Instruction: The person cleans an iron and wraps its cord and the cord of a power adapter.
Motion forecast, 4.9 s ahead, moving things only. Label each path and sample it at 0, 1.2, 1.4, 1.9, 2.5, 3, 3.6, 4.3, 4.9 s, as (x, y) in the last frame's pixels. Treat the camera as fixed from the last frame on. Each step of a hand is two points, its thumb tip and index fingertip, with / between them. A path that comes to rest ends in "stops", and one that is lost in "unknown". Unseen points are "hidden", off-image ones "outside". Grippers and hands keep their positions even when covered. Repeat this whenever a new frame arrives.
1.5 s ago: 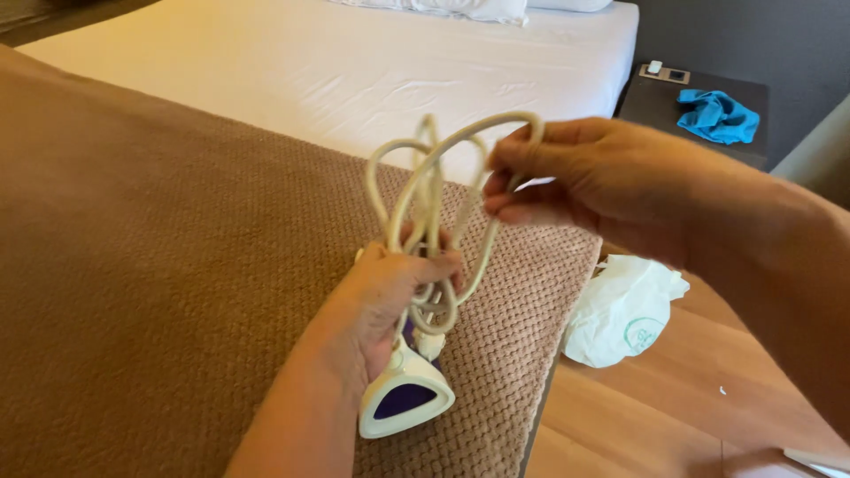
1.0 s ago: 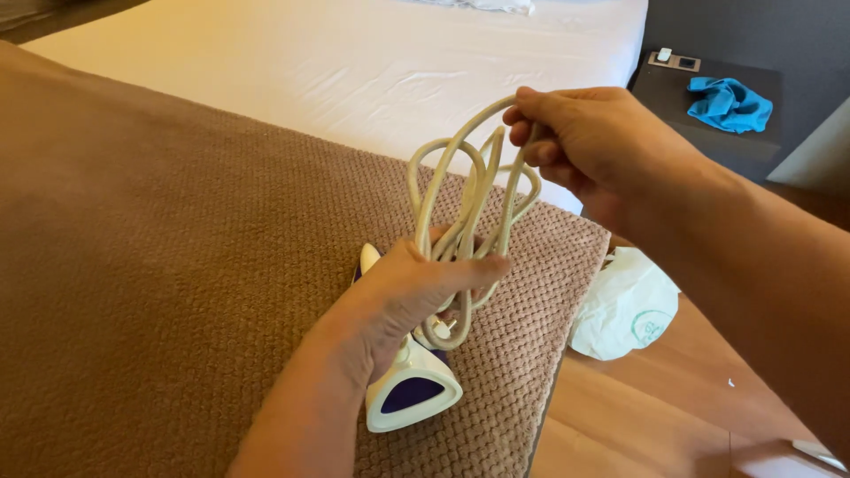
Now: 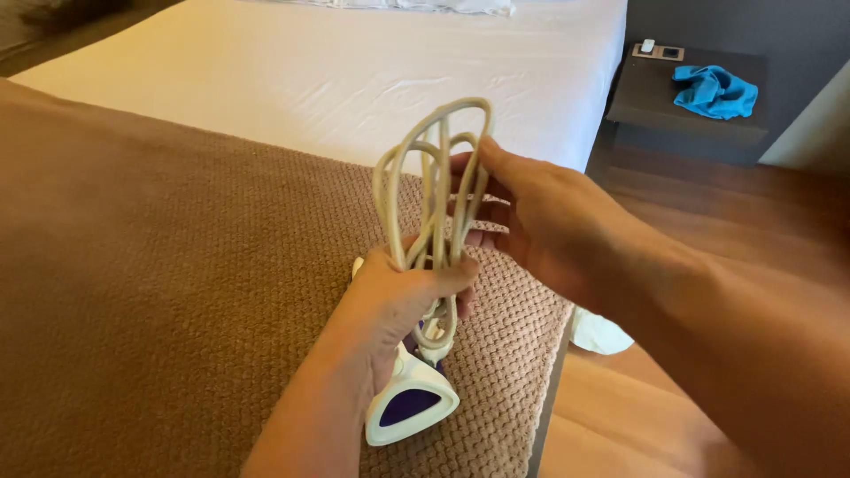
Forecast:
white iron power cord: (433, 219) (440, 230) (457, 237) (464, 267) (436, 240) (424, 290) (417, 261) (417, 298) hidden
left hand: (476, 270)/(472, 268) (476, 264)/(470, 258) (502, 285)/(500, 281) (460, 280)/(460, 291) (446, 273)/(403, 227) (400, 280)/(391, 208) (448, 301)/(440, 291) (587, 342)/(572, 307) outside
right hand: (492, 142)/(450, 178) (468, 177)/(431, 244) (431, 175)/(418, 213) (471, 181)/(472, 203) (431, 213)/(396, 252) (471, 322)/(463, 332) (559, 311)/(536, 320) (738, 326)/(705, 324) outside

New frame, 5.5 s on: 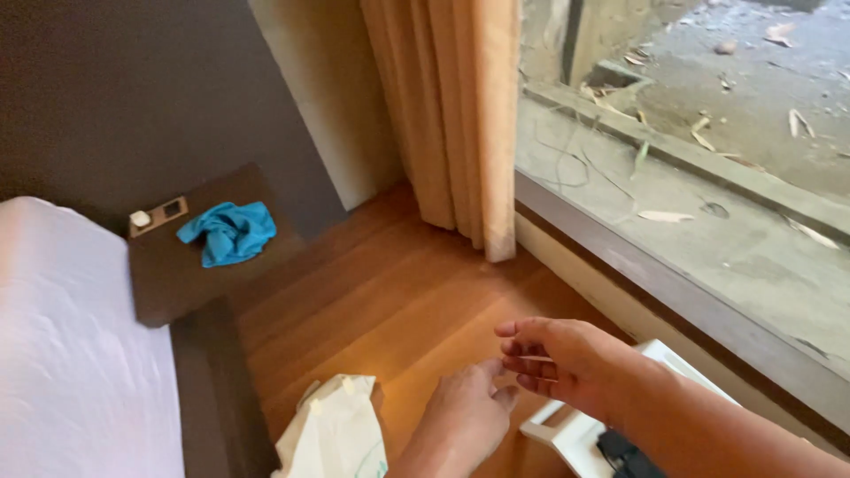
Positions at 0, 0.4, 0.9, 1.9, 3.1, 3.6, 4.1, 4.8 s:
blue cleaning cloth: (230, 234) (230, 234) (230, 234) (230, 234) (128, 210) (145, 208) (182, 202) (125, 248)
left hand: (509, 384)/(504, 365) (345, 324)/(351, 318) (257, 251)/(258, 249) (180, 208)/(182, 216) (189, 241)/(183, 255) (189, 241)/(185, 255) (182, 227)/(180, 241) (132, 210)/(118, 265)
right hand: (518, 332)/(505, 333) (347, 281)/(337, 287) (248, 210)/(242, 218) (210, 187)/(214, 191) (142, 242)/(100, 244) (172, 225)/(153, 244) (196, 212)/(198, 222) (122, 243)/(124, 246)

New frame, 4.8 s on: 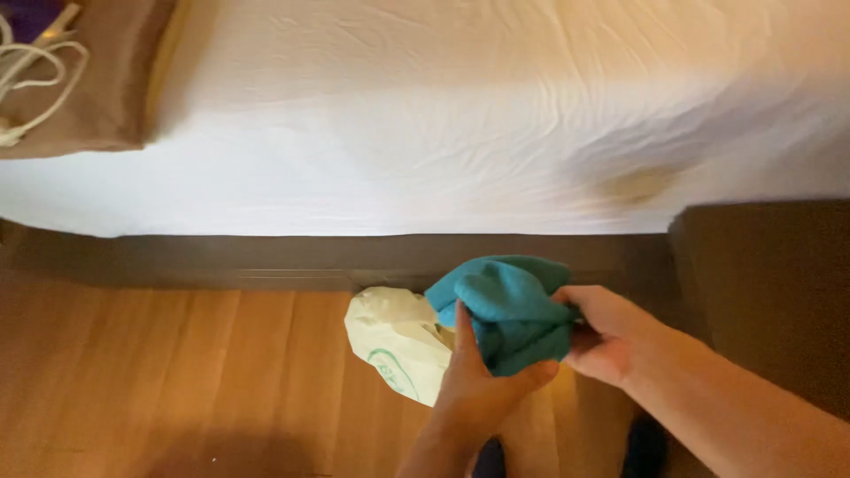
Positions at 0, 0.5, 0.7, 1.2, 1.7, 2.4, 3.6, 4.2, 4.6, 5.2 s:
blue cleaning cloth: (507, 312) (335, 315) (249, 294) (46, 300) (264, 251) (478, 307) (598, 406) (515, 372) (607, 353) (626, 363)
left hand: (545, 367)/(459, 302) (288, 414)/(243, 342) (141, 398)/(111, 349) outside (23, 331)/(65, 235) (364, 215)/(369, 159) (389, 154)/(415, 135) (380, 197)/(410, 190) (367, 211)/(396, 203) (345, 226)/(374, 211)
right hand: (554, 299)/(551, 299) (277, 300)/(250, 324) (105, 297)/(76, 333) outside (114, 230)/(147, 231) (478, 242)/(470, 259) (618, 320)/(652, 333) (486, 332)/(503, 295) (507, 311)/(556, 273) (578, 313)/(596, 291)

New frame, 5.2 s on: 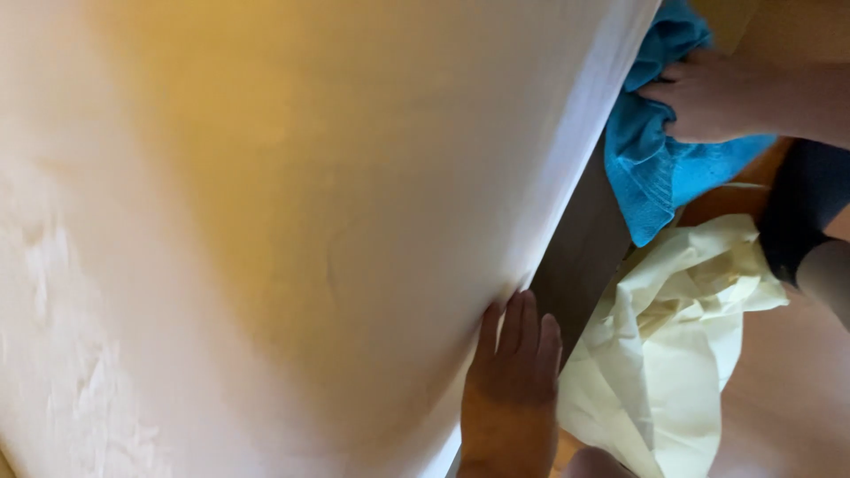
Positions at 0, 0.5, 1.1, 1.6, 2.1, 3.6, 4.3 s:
blue cleaning cloth: (671, 133) (709, 71) (600, 280) (649, 391) outside outside outside
left hand: (553, 366)/(544, 314) (547, 379)/(547, 320) outside/(562, 427) outside/(688, 432) outside outside outside
right hand: (688, 134)/(668, 107) (713, 84)/(719, 23) (658, 258)/(648, 236) (694, 342)/(669, 332) outside outside outside

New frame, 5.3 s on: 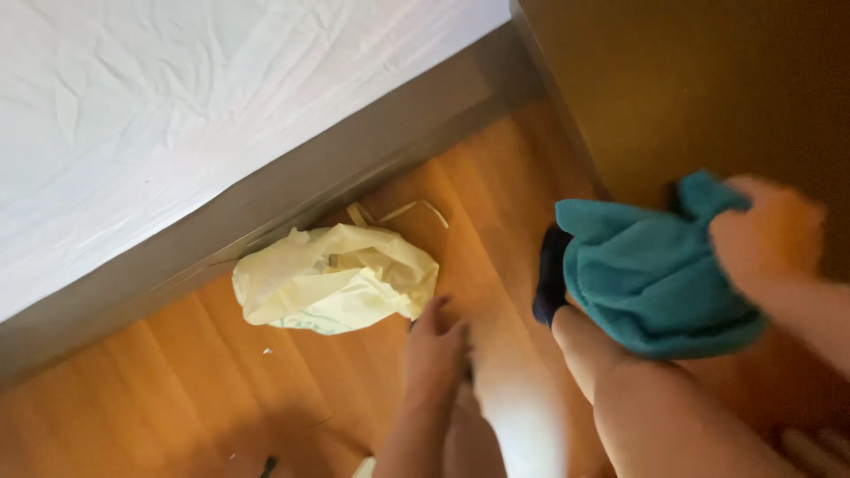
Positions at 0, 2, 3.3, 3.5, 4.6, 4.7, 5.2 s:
blue cleaning cloth: (657, 272) (665, 286) (546, 291) (549, 259) (591, 230) (594, 224) (551, 297)
cream bag with green logo: (335, 279) (453, 281) (423, 239) (428, 233) (424, 249) (417, 246) (403, 246)
left hand: (465, 326)/(442, 298) (416, 280)/(357, 218) (419, 272)/(378, 196) (426, 274)/(379, 199) (409, 276)/(355, 214) (406, 273)/(351, 213) (407, 294)/(363, 221)
right hand: (729, 220)/(733, 194) (720, 183)/(746, 146) (531, 221)/(501, 197) (597, 190)/(592, 141) (601, 178)/(639, 102) (608, 172)/(639, 93) (492, 222)/(449, 214)

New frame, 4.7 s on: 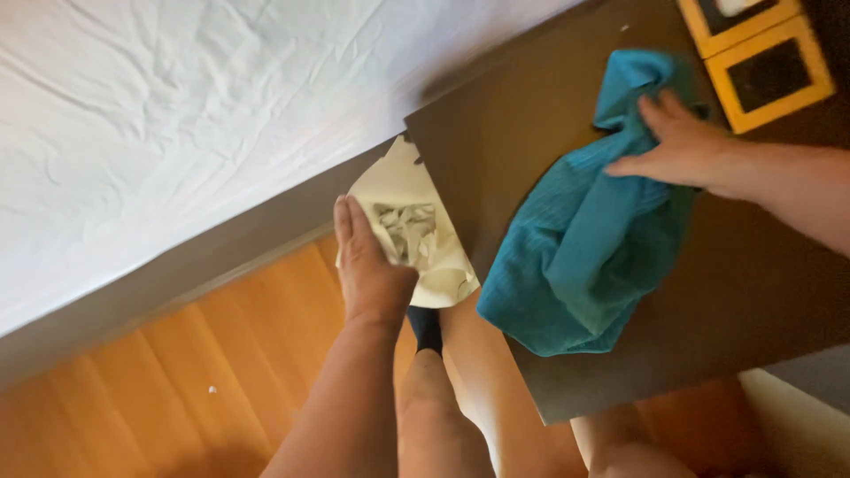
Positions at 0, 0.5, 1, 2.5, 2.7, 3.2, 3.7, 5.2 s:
blue cleaning cloth: (595, 226) (551, 296) hidden (444, 284) (363, 319) (183, 339) (15, 322) hidden
cream bag with green logo: (412, 232) (397, 229) (396, 277) (319, 378) (230, 427) outside outside outside
left hand: (399, 263)/(344, 195) (399, 284)/(356, 203) (387, 331)/(352, 246) (288, 437)/(218, 354) outside/(113, 384) outside outside outside
right hand: (611, 171)/(645, 93) (491, 214)/(447, 204) unknown

